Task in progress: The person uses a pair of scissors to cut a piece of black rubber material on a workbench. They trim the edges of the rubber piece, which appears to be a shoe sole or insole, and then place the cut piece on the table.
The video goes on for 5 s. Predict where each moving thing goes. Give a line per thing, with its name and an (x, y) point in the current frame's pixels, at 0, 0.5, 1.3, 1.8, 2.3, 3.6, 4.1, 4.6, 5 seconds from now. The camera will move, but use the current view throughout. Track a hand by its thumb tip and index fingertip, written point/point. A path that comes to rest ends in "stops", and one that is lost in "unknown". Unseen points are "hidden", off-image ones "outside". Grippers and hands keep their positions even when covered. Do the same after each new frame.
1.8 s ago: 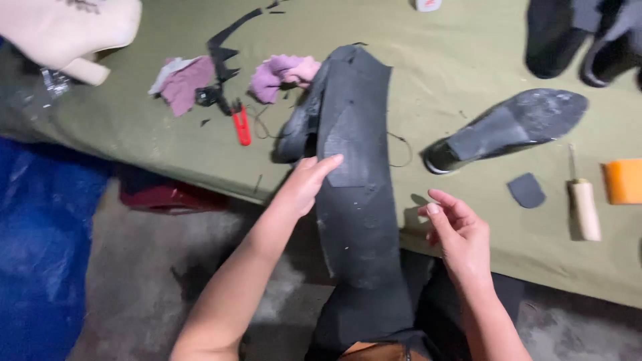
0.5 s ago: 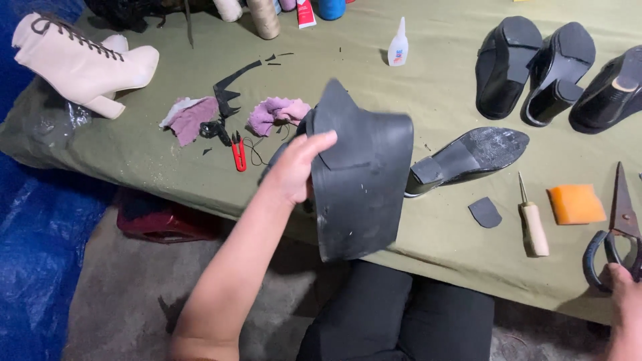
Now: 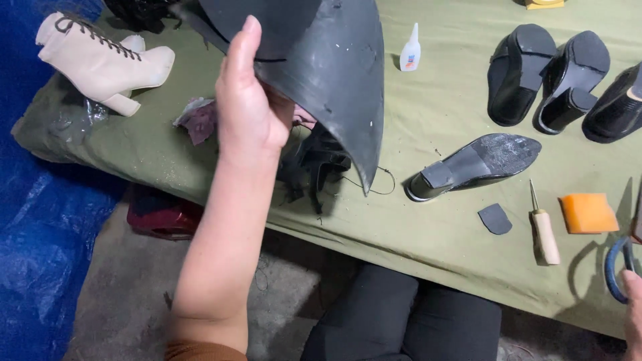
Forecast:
large black rubber sheet: (326, 70) (365, 122) (333, 157) (324, 163) (322, 172) (305, 174) (301, 177) (304, 177) (306, 177)
pointed black half-sole piece: (256, 22) (316, 111) (290, 167) (283, 178) (285, 192) (289, 196) (283, 196) stops
large scissors with dark blue handles: hidden (627, 288) (372, 265) (327, 269) (317, 266) (302, 259) (301, 264) (306, 265) (310, 263)
left hand: (254, 25)/(275, 19) (315, 117)/(315, 123) (294, 178)/(303, 193) (289, 186)/(302, 203) (292, 201)/(298, 220) (278, 211)/(274, 222) (260, 219)/(248, 213) (261, 210)/(261, 213) (258, 209)/(258, 212)

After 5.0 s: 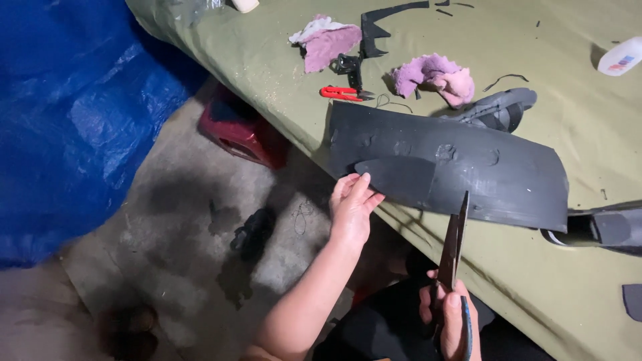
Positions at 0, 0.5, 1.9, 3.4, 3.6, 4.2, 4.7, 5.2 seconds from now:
pointed black half-sole piece: (397, 178) (397, 180) (395, 178) (401, 180) (400, 176) (399, 175) (397, 178) (392, 192)
left hand: (366, 176)/(361, 177) (373, 188)/(349, 178) (391, 189)/(380, 200) (396, 191)/(378, 199) (395, 187)/(382, 196) (396, 187)/(377, 202) (395, 190)/(379, 200) (387, 205)/(373, 217)
right hand: (453, 292)/(428, 274) (456, 295)/(428, 275) (459, 295)/(428, 275) (468, 296)/(433, 273) stops

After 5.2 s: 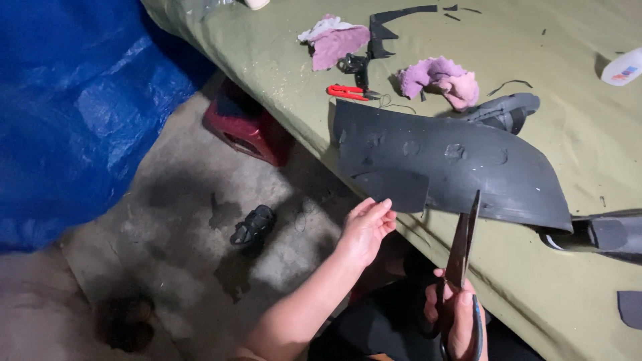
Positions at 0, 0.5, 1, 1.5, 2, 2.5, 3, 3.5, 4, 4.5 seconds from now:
pointed black half-sole piece: (394, 191) (382, 230) (408, 191) (407, 185) (406, 180) stops
left hand: (390, 203)/(375, 214) (374, 240)/(358, 250) (398, 203)/(383, 206) (398, 194)/(388, 200) (398, 189)/(388, 196) (399, 189)/(381, 194) (404, 190)/(389, 194) (403, 189)/(384, 194) (402, 190)/(382, 198) (402, 190)/(378, 198)

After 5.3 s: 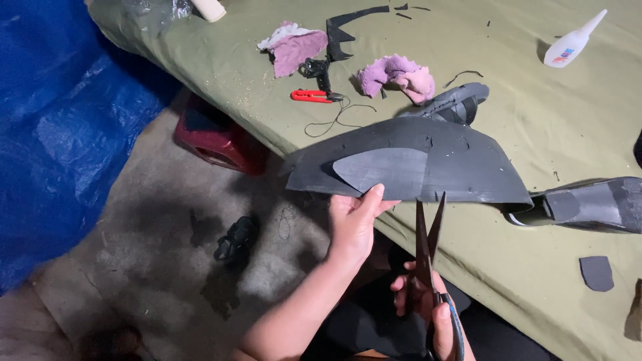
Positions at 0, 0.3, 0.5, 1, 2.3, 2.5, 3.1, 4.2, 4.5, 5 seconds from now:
large black rubber sheet: (411, 160) (410, 160) (409, 160) (413, 156) (405, 167) (401, 169) (406, 177) (405, 180) (406, 179) (391, 171)
pointed black half-sole piece: (383, 171) (388, 174) (389, 175) (385, 174) (353, 182) (350, 187) (360, 189) (358, 197) (358, 198) (359, 187)
left hand: (381, 187)/(375, 200) (385, 190)/(385, 180) (385, 191)/(382, 175) (384, 192)/(377, 183) (353, 197)/(341, 199) (350, 201)/(343, 189) (352, 204)/(344, 198) (355, 204)/(334, 194) (354, 204)/(330, 192) (355, 202)/(337, 189)
right hand: (445, 304)/(405, 265) (450, 304)/(404, 265) (453, 305)/(405, 266) (461, 306)/(403, 268) (442, 295)/(407, 269) (432, 300)/(405, 277) (436, 300)/(411, 284) (437, 295)/(410, 284) (437, 295)/(410, 283) (437, 305)/(410, 289)

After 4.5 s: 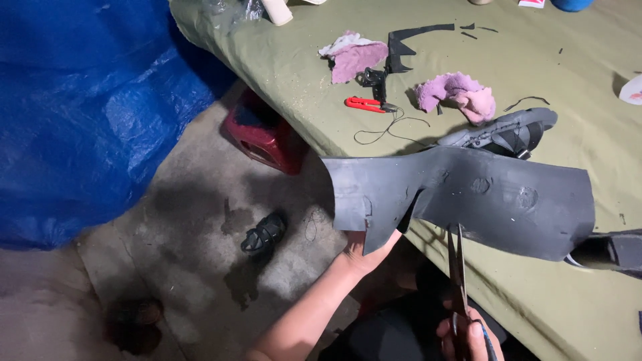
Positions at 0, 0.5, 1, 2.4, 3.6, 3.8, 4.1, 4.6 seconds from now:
large black rubber sheet: (456, 199) (441, 188) (447, 186) (453, 193) (464, 148) (464, 147) (465, 143) (470, 141)
pointed black half-sole piece: (403, 211) (405, 200) (402, 197) (390, 198) (394, 161) (477, 207) (528, 210) (515, 202)
large scissors with dark blue handles: (460, 309) (465, 313) (504, 348) (552, 342) (511, 307) (512, 306) (510, 305) (501, 303)
left hand: (398, 215)/(375, 200) (399, 213)/(381, 198) (398, 210)/(384, 198) (388, 210)/(373, 214) (385, 167)/(364, 161) (455, 212)/(455, 201) (510, 218)/(494, 212) (503, 210)/(485, 212)
right hand: (477, 323)/(446, 305) (477, 333)/(447, 311) outside/(477, 342) (568, 351)/(523, 330) (512, 320)/(492, 300) (514, 318)/(494, 299) (512, 319)/(490, 296) (505, 315)/(481, 292)

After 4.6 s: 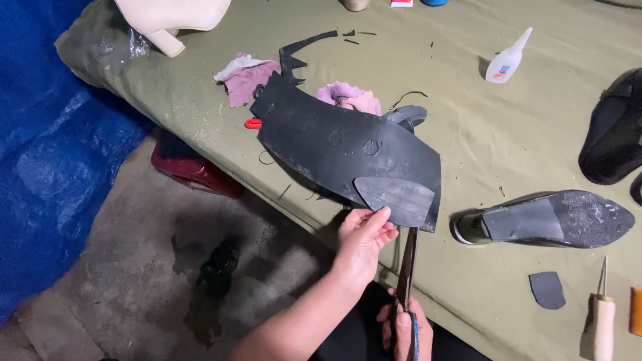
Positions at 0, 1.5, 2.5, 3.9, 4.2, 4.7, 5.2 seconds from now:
large scissors with dark blue handles: (403, 299) (412, 316) (416, 292) (431, 297) (427, 309) (425, 315) (425, 317)
left hand: (386, 210)/(375, 214) (392, 206)/(381, 219) (393, 204)/(383, 218) (402, 196)/(395, 208) (403, 196)/(388, 219) stops
right hand: (403, 312)/(390, 290) (412, 334)/(397, 308) (416, 310)/(402, 287) (436, 313)/(413, 289) (442, 320)/(407, 300) (442, 328)/(405, 307) (442, 330)/(406, 308)

